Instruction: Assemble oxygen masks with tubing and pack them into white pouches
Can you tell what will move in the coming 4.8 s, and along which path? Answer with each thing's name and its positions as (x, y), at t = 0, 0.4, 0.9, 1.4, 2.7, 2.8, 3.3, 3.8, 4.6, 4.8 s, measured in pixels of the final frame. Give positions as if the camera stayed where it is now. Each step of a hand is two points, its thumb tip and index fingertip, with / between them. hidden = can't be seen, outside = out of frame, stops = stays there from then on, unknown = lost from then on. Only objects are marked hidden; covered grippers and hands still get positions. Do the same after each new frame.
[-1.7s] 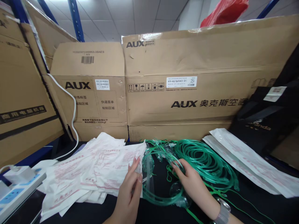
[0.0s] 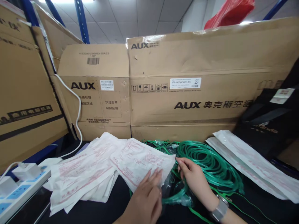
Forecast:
white pouch with red print: (142, 165) (141, 169) (128, 162) (135, 164) (128, 169) (130, 171) (130, 175) (131, 178) (136, 180) (141, 172)
oxygen mask with coiled green tubing: (174, 192) (174, 192) (172, 181) (176, 193) (170, 181) (171, 181) (174, 185) (176, 189) (181, 197) (182, 190)
left hand: (156, 195)/(167, 186) (161, 198)/(175, 187) (151, 181)/(155, 164) (155, 188)/(163, 180) (154, 187)/(161, 170) (157, 189)/(165, 174) (157, 191)/(164, 173) (158, 196)/(169, 188) (166, 199)/(177, 196) (165, 191)/(176, 175)
right hand: (177, 158)/(176, 164) (175, 157)/(177, 166) (175, 170)/(175, 179) (170, 175)/(173, 181) (174, 176)/(174, 177) (173, 177)/(174, 179) (173, 176)/(174, 178) (172, 177)/(179, 182) (171, 184)/(179, 184) (176, 176)/(175, 176)

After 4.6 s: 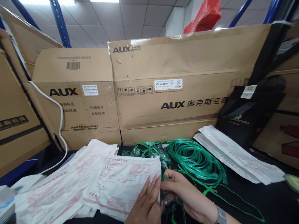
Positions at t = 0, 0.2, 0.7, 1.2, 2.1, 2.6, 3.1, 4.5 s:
white pouch with red print: (124, 185) (127, 177) (133, 177) (133, 175) (133, 170) (133, 185) (129, 180) (136, 174)
oxygen mask with coiled green tubing: (168, 196) (168, 190) (168, 188) (165, 188) (160, 187) hidden hidden hidden
left hand: (155, 201)/(165, 196) (152, 193)/(161, 175) (154, 196)/(162, 176) (157, 198)/(165, 180) (147, 190)/(154, 173) (168, 209)/(172, 191) (162, 199)/(168, 182) (168, 206)/(175, 192)
right hand: (158, 185)/(166, 183) (162, 176)/(162, 176) (154, 194)/(148, 181) unknown

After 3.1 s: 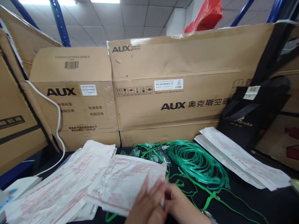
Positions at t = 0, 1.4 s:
white pouch with red print: (127, 185) (135, 178)
left hand: (161, 207)/(168, 188) (167, 214)/(175, 199)

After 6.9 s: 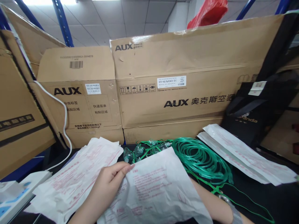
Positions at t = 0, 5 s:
white pouch with red print: (156, 193) (249, 151)
left hand: (132, 167)/(134, 177) (142, 180)/(144, 164)
right hand: (173, 203)/(160, 173) outside

